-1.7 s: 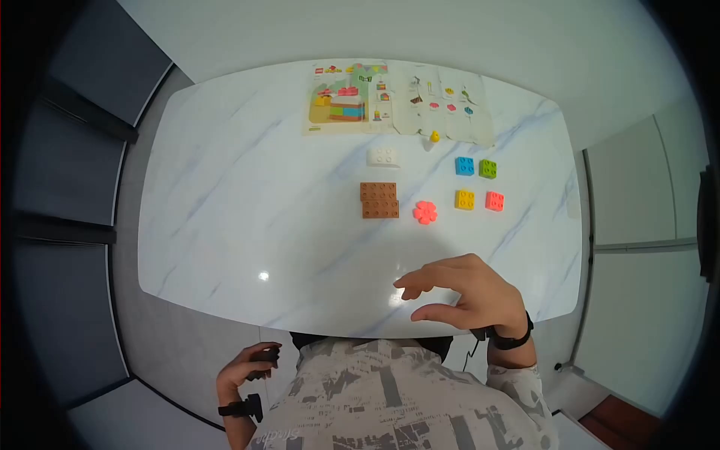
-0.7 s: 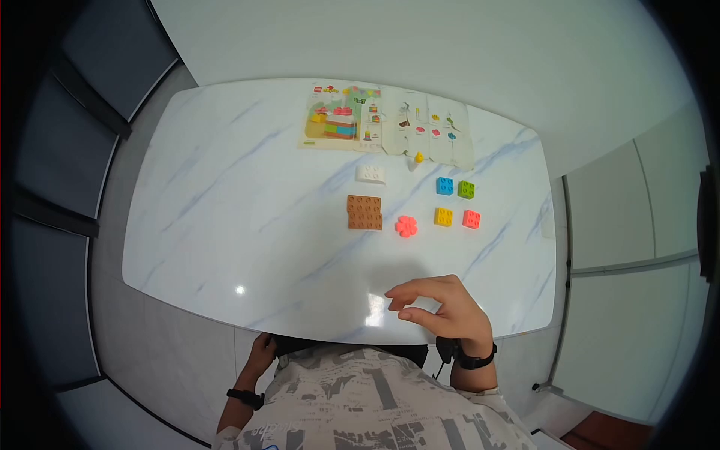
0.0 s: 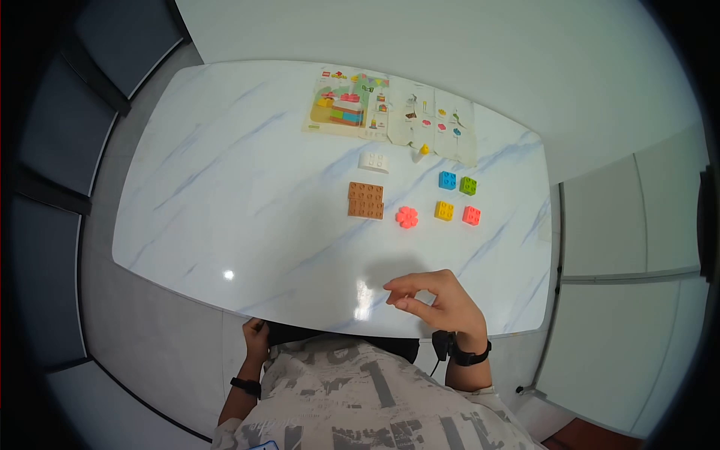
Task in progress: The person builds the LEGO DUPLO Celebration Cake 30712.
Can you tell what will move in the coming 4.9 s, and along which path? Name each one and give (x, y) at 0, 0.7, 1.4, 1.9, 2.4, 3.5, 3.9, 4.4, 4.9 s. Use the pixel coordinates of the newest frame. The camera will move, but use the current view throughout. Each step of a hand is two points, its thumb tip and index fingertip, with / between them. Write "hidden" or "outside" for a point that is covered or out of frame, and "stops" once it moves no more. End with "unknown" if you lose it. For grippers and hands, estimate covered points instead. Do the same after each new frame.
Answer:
brown 2x4 plate: (366, 209) (366, 209) (366, 209) (366, 209) (366, 209) (366, 209) (366, 209) (370, 206) (363, 228)
yellow square brick: (444, 210) (444, 210) (444, 210) (444, 210) (444, 210) (444, 210) (444, 210) (446, 208) (370, 231)
left hand: (267, 324)/(272, 321) (267, 348)/(273, 316) (264, 330)/(265, 317) (266, 337)/(266, 315) (267, 317)/(263, 307) (269, 322)/(271, 309) (256, 352)/(255, 333) (347, 233)/(363, 203) (364, 246)/(368, 215)
right hand: (395, 302)/(386, 288) (395, 295)/(387, 278) (398, 295)/(390, 280) (400, 299)/(392, 282) (395, 303)/(387, 287) (408, 297)/(401, 282) (447, 242)/(451, 219) (447, 219)/(450, 199) (374, 243)/(371, 219)

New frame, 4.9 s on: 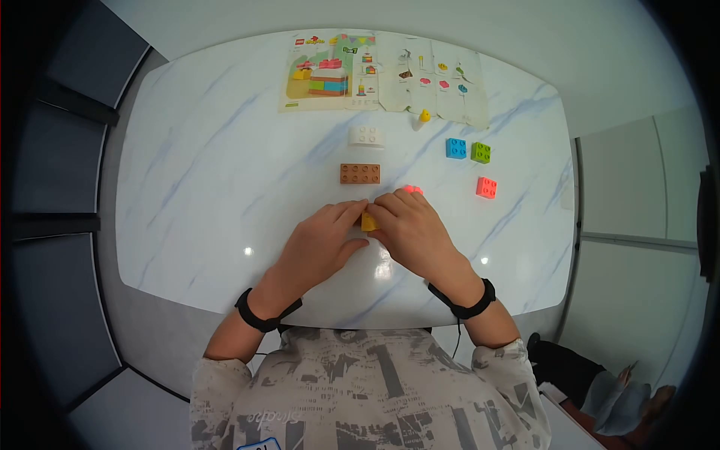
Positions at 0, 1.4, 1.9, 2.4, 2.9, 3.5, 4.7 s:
brown 2x4 plate: (359, 222) (382, 223) hidden hidden hidden hidden hidden
brown 2x4 plate: (360, 173) (360, 173) (360, 173) (360, 173) (360, 173) (360, 173) (379, 228)
coral square brick: (486, 188) (398, 226) (389, 224) (389, 224) hidden hidden hidden
blue square brick: (456, 147) (456, 147) (456, 147) (456, 148) (377, 226) (370, 225) hidden
green square brick: (480, 152) (480, 152) (480, 152) (475, 152) (395, 228) (391, 225) hidden
left hand: (362, 242)/(363, 207) (365, 235)/(370, 214) (362, 240)/(371, 210) (349, 186)/(353, 156) (366, 244)/(371, 208) (354, 231)/(364, 198) (363, 246)/(370, 217)
right hand: (375, 234)/(368, 209) (403, 240)/(401, 212) (395, 235)/(394, 201) (465, 167)/(470, 136) (390, 240)/(389, 216) (379, 243)/(383, 208) (392, 242)/(388, 213)

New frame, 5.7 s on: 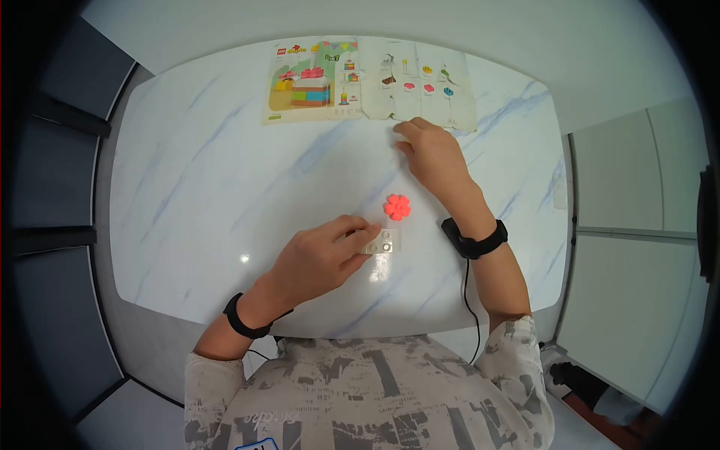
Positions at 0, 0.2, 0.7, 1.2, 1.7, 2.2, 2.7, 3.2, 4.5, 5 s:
white curved brick: (380, 241) (378, 238) (373, 247) (372, 251) (374, 206) (369, 203) (362, 200) (402, 202) (400, 231) (401, 232)
coral flower piece: (397, 207) (397, 207) (392, 209) (390, 213) (391, 203) (380, 202) (371, 201) (410, 203) (416, 232) (417, 231)
toy candle with yellow flame: hidden hidden hidden (407, 203) (395, 194) (379, 182) (393, 188) (431, 191) (465, 214) (422, 136)
left hand: (362, 257)/(376, 231) (359, 252)/(370, 227) (352, 261)/(370, 236) (349, 261)/(365, 242) (362, 221)/(369, 195) (367, 216)/(366, 186) (333, 145)/(336, 101) (325, 135)/(328, 96) (390, 248)/(397, 220) (390, 247)/(398, 219)
right hand: (399, 145)/(398, 132) (414, 160)/(411, 151) (405, 215)/(392, 198) (403, 215)/(394, 201) (404, 201)/(390, 170) (386, 210)/(360, 188) (392, 203)/(358, 172) (426, 207)/(412, 190) (431, 218)/(440, 209) (412, 153)/(427, 137)

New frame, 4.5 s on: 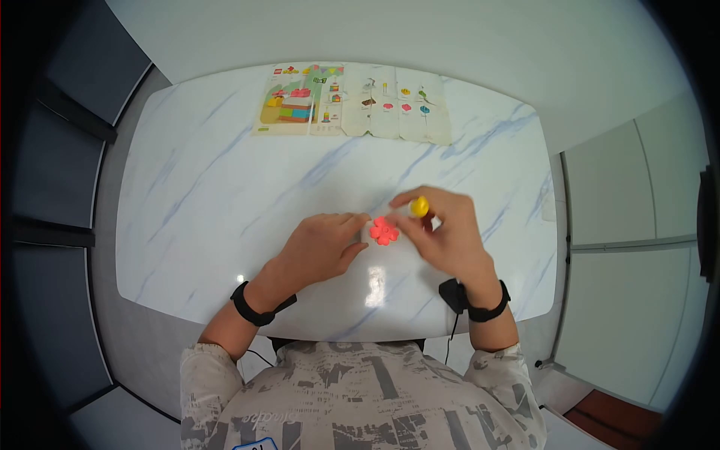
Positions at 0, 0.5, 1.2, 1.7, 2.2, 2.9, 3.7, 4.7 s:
brown 2x4 plate: hidden hidden hidden hidden (388, 244) (382, 238) (354, 201) (354, 203)
blue square brick: hidden hidden hidden hidden hidden hidden (370, 241) (432, 173)
green square brick: hidden hidden hidden hidden hidden hidden (389, 242) (453, 179)
white curved brick: (369, 229) (369, 231) (385, 233) (388, 232) (385, 228) (364, 151) stops
coral flower piece: (384, 231) (384, 230) (409, 192) (398, 203) stops
toy candle with yellow flame: (420, 207) (396, 149) stops
left hand: (362, 247)/(367, 221) (362, 246)/(368, 220) (363, 248)/(370, 225) (383, 248)/(386, 219) (376, 237)/(375, 211) (367, 242)/(372, 203) (356, 264)/(358, 224) (366, 252)/(364, 233)
right hand: (390, 212)/(400, 205) (387, 165)/(401, 150) (404, 212)/(405, 188) (405, 253)/(402, 218) (384, 251)/(390, 228) (393, 251)/(395, 231) (369, 211)/(369, 193) (432, 192)/(438, 172)

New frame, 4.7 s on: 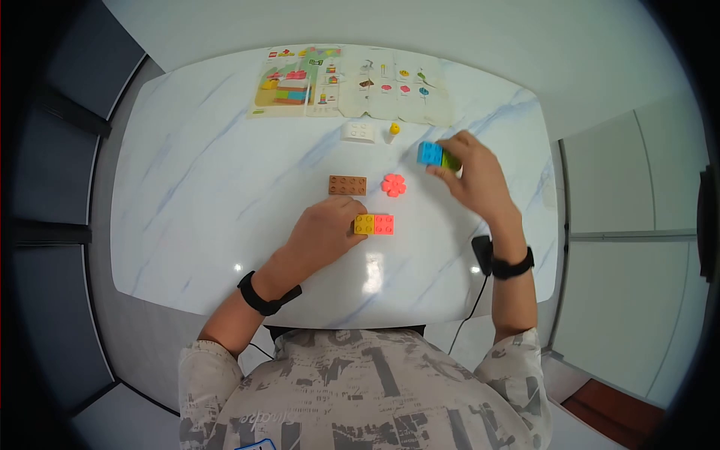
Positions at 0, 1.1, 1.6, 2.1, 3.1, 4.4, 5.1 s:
brown 2x4 plate: hidden hidden (376, 225) (368, 224) (353, 221) (357, 226) (360, 225)
yellow square brick: (363, 224) (365, 224) (366, 224) (367, 226) (428, 185) (430, 185) (373, 225)
coral square brick: (384, 224) (388, 224) (459, 195) (459, 195) (463, 194) hidden (468, 194)
left hand: (361, 236)/(359, 216) (364, 237)/(363, 217) (363, 237)/(362, 216) (371, 238)/(361, 209) (337, 233)/(340, 214) (352, 239)/(355, 218) (359, 240)/(363, 214)
right hand: (430, 173)/(436, 153) (388, 239)/(391, 216) (431, 209)/(439, 172) (375, 238)/(372, 222) (463, 204)/(470, 184) (434, 197)/(434, 178) (380, 237)/(373, 213)

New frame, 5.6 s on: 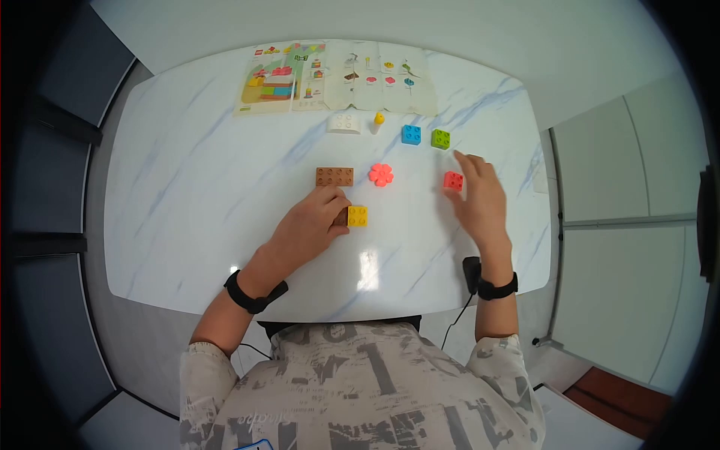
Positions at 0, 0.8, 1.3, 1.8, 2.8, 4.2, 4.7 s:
brown 2x4 plate: (334, 177) (334, 177) (334, 177) (334, 177) (334, 177) (334, 177) (358, 209)
coral square brick: (452, 181) (340, 217) (340, 216) (340, 216) (342, 216) hidden hidden
blue square brick: (411, 135) (411, 135) (411, 135) (411, 135) (411, 135) (343, 215) hidden
green square brick: (440, 139) (440, 139) (441, 138) (362, 214) (359, 217) (363, 216) (363, 223)
left hand: (345, 234)/(347, 207) (337, 229)/(336, 208) (339, 228)/(336, 211) (338, 228)/(338, 208) (330, 222)/(341, 207) (329, 212)/(331, 188) (341, 225)/(352, 206)
right hand: (446, 190)/(453, 158) (396, 207)/(400, 176) (439, 149)/(444, 120) (364, 229)/(367, 207) (361, 233)/(356, 204) (361, 233)/(360, 204) (391, 191)/(396, 165)

